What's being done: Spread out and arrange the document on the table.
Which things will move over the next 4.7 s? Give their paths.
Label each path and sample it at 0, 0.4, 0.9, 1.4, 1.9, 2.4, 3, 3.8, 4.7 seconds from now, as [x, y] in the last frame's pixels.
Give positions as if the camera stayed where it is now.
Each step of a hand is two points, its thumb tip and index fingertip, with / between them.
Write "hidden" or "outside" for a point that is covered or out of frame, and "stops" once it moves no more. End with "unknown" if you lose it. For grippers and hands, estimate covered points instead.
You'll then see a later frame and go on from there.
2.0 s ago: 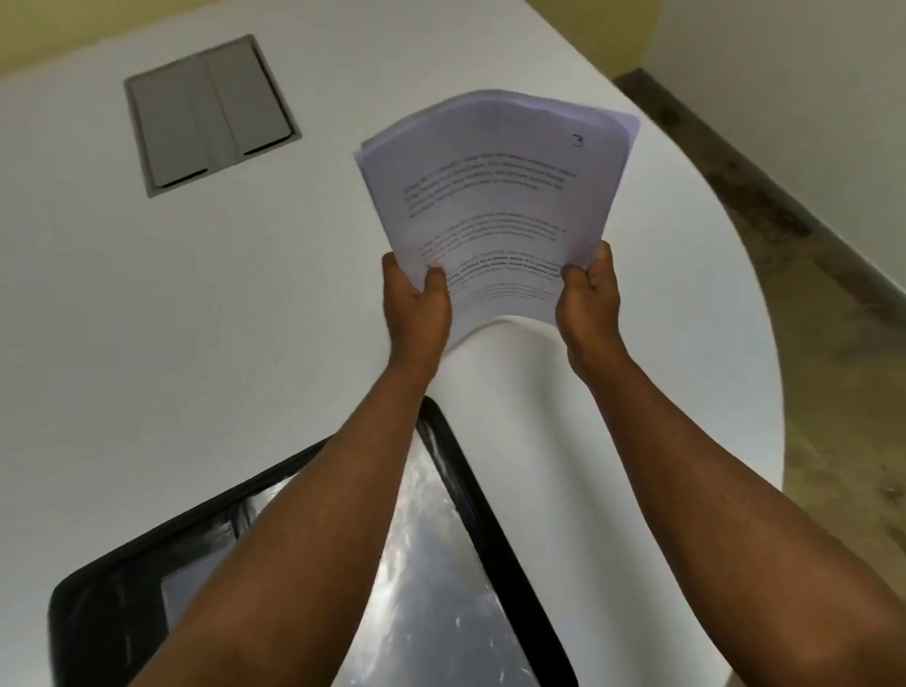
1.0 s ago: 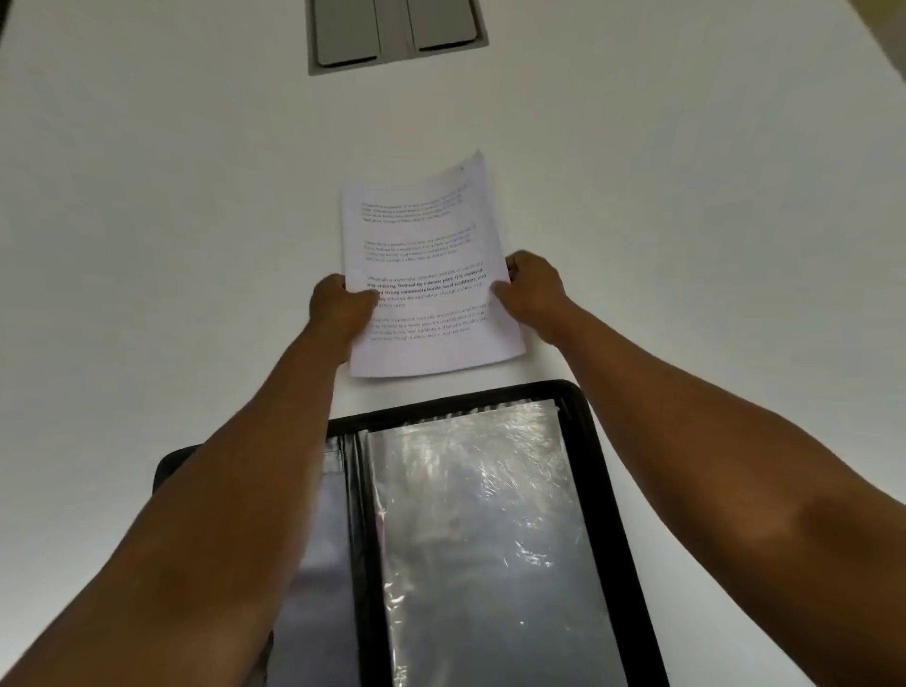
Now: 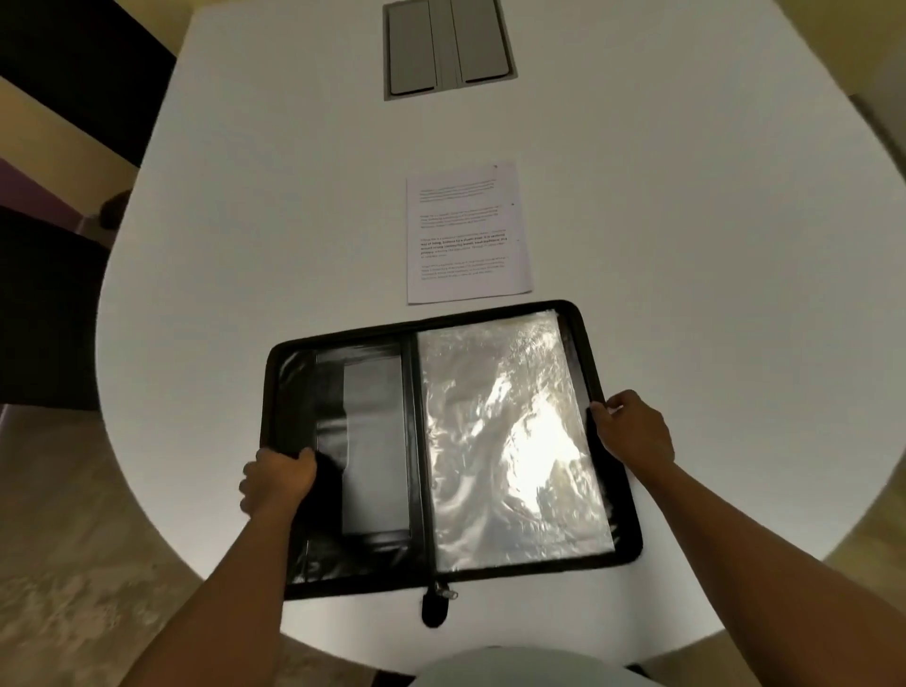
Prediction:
black zippered document folder: [425, 453] [428, 451] [519, 435] [628, 421] [715, 389] [769, 354] [790, 358] stops
stack of printed papers: [464, 234] [464, 234] [464, 234] [464, 234] [464, 234] [464, 234] [464, 234] [466, 232] [474, 308]
left hand: [307, 455]/[269, 462] [292, 479]/[267, 496] [380, 468]/[355, 455] [485, 475]/[476, 463] [595, 459]/[570, 418] [657, 424]/[623, 384] [562, 385]/[528, 359] [438, 280]/[402, 279] [422, 324]/[409, 317]
right hand: [595, 403]/[612, 406] [608, 441]/[620, 434] [710, 436]/[720, 428] [758, 428]/[814, 405] [735, 413]/[794, 391] [786, 383]/[850, 357] [647, 365]/[665, 347] [512, 276]/[538, 267] [542, 351]/[541, 341]

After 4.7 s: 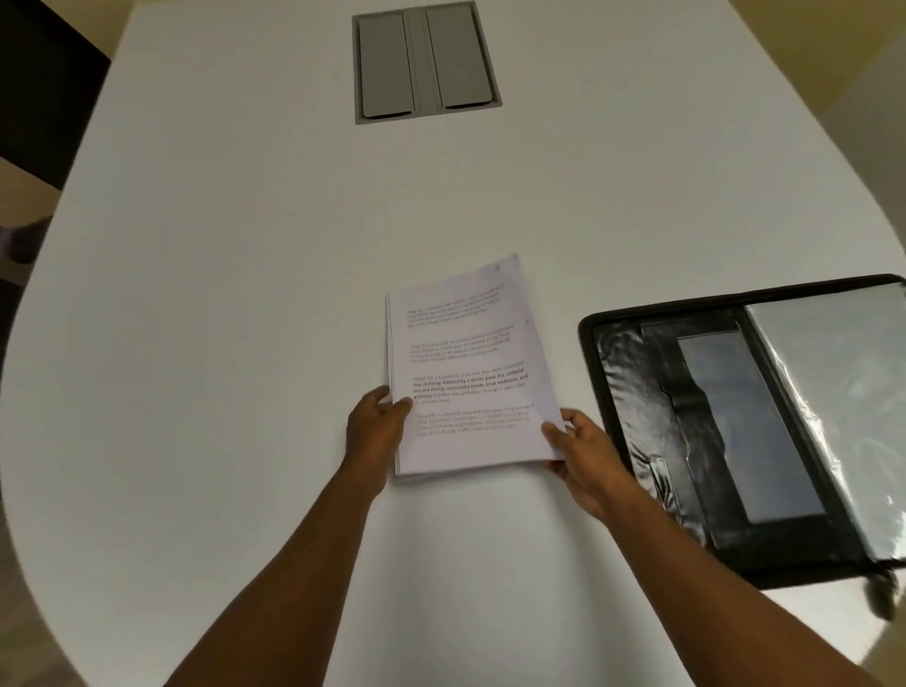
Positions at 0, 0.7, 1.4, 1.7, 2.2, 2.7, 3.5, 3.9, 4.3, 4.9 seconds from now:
stack of printed papers: [464, 371] [464, 518] [457, 515] [459, 517] [456, 510] [455, 508] [444, 522] [450, 513] [473, 520] [473, 520]
printed sheet of paper: hidden hidden hidden hidden [515, 529] [516, 534] [532, 521] [611, 463] [526, 367] [287, 275]
left hand: [408, 400]/[391, 387] [436, 614]/[386, 562] [504, 580]/[474, 556] [487, 546]/[474, 548] [471, 551]/[465, 549] [470, 550]/[467, 555] [526, 565]/[475, 531] [502, 589]/[482, 597] [413, 429]/[417, 425] [223, 326]/[209, 301]
right hand: [544, 429]/[542, 417] [547, 604]/[573, 560] [529, 615]/[524, 575] [489, 643]/[493, 581] [518, 584]/[548, 534] [523, 563]/[550, 515] [560, 525]/[561, 538] [691, 454]/[683, 455] [620, 369]/[615, 383] [351, 260]/[348, 273]

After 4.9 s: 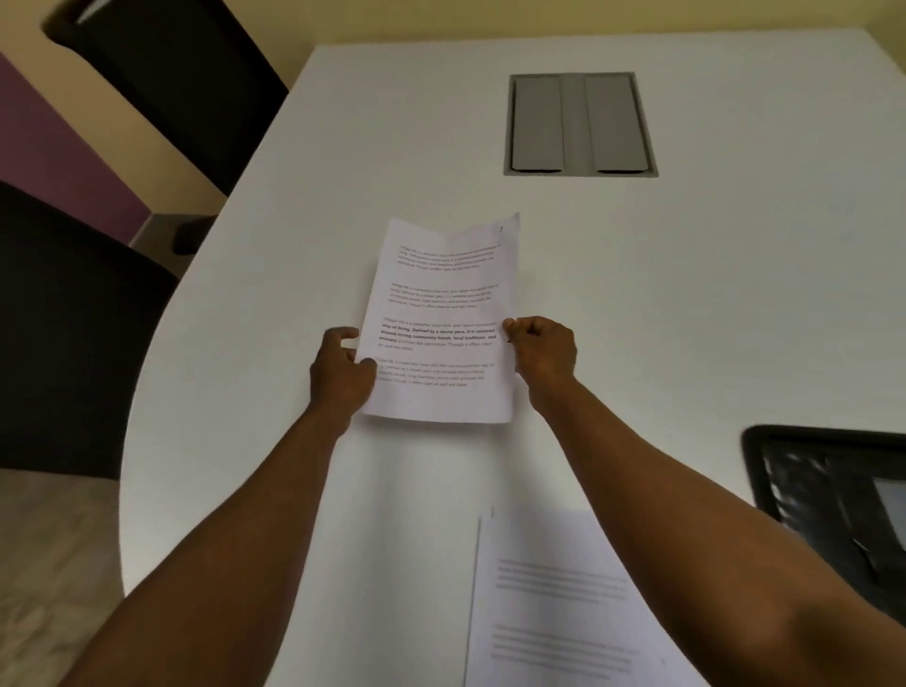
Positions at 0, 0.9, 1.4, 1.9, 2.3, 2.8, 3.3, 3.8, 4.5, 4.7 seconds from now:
stack of printed papers: [559, 609] [559, 609] [559, 609] [559, 609] [559, 609] [527, 603] [525, 599] [530, 609] [528, 604] [526, 601]
printed sheet of paper: [442, 323] [348, 278] [344, 271] [349, 276] stops
left hand: [367, 361]/[358, 333] [332, 317]/[300, 302] [344, 320]/[315, 300] [495, 522]/[467, 477] outside/[563, 685] outside outside/[595, 640] outside outside/[629, 676] outside/[622, 654]
right hand: [509, 319]/[506, 332] [371, 330]/[379, 300] [383, 335]/[402, 300] [573, 499]/[582, 474] outside outside outside outside outside outside

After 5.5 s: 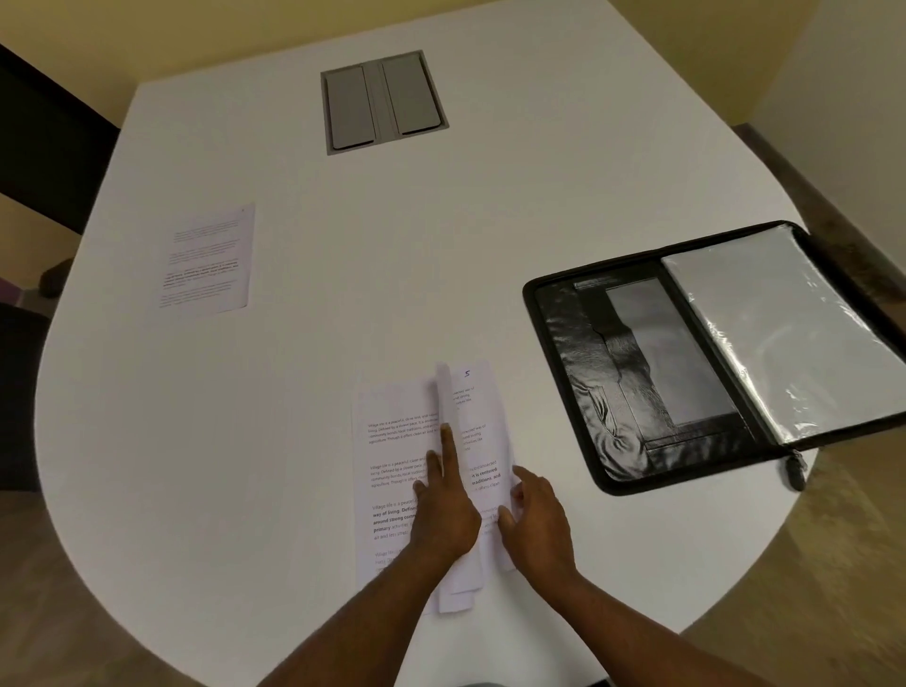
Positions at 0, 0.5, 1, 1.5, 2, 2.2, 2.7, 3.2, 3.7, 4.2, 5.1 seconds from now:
stack of printed papers: [433, 482] [437, 484] [435, 484] [434, 485] [430, 487] [428, 487] [396, 484] [423, 499] [446, 476] stops
printed sheet of paper: hidden hidden hidden hidden [485, 463] [489, 463] [496, 427] [526, 298] [382, 278] [315, 241] [298, 236]
left hand: [489, 489]/[445, 429] [465, 462]/[462, 480] [439, 453]/[448, 485] [449, 472]/[426, 426] [450, 467]/[443, 459] [447, 471]/[428, 434] [442, 480]/[425, 413] [466, 444]/[438, 418] [321, 339]/[320, 326] [270, 290]/[269, 287] [260, 289]/[263, 281]
right hand: [493, 505]/[512, 472] [466, 519]/[469, 486] [509, 483]/[504, 512] [503, 500]/[522, 524] [511, 484]/[519, 520] [521, 493]/[517, 512] [564, 427]/[571, 445] [599, 334]/[599, 348] [442, 290]/[450, 306] [361, 246]/[362, 254] [320, 269]/[328, 248]

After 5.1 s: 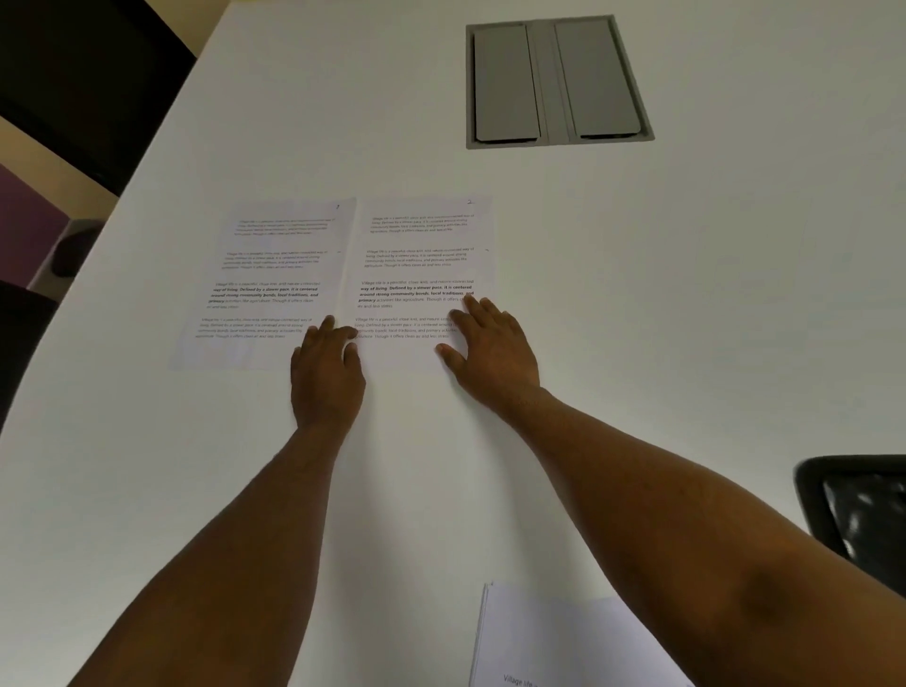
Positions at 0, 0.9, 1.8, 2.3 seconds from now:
left hand: [345, 349]/[351, 333] [354, 393]/[326, 359] outside outside
right hand: [443, 341]/[457, 304] [497, 389]/[512, 357] outside outside

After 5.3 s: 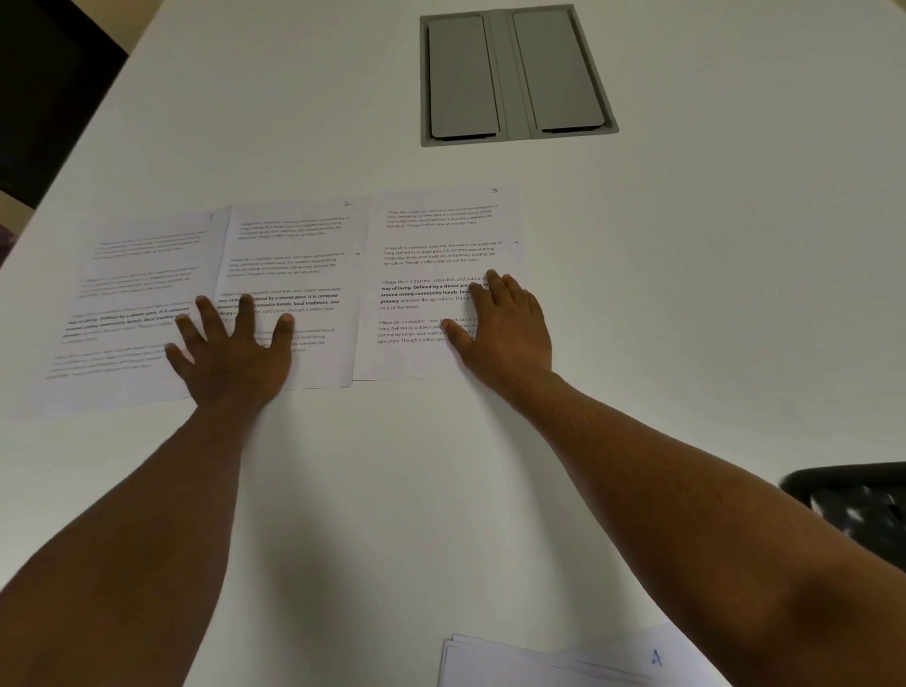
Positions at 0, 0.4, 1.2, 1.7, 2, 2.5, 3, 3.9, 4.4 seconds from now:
stack of printed papers: [552, 669] [552, 669] [552, 669] [552, 669] outside outside outside outside outside
printed sheet of paper: [644, 659] [644, 659] [644, 659] [644, 659] [628, 682] outside outside [636, 667] [638, 662]
left hand: [288, 319]/[242, 298] [341, 377]/[295, 341] outside outside outside outside outside outside outside
right hand: [450, 318]/[478, 280] [512, 379]/[534, 344] outside outside outside outside outside outside outside

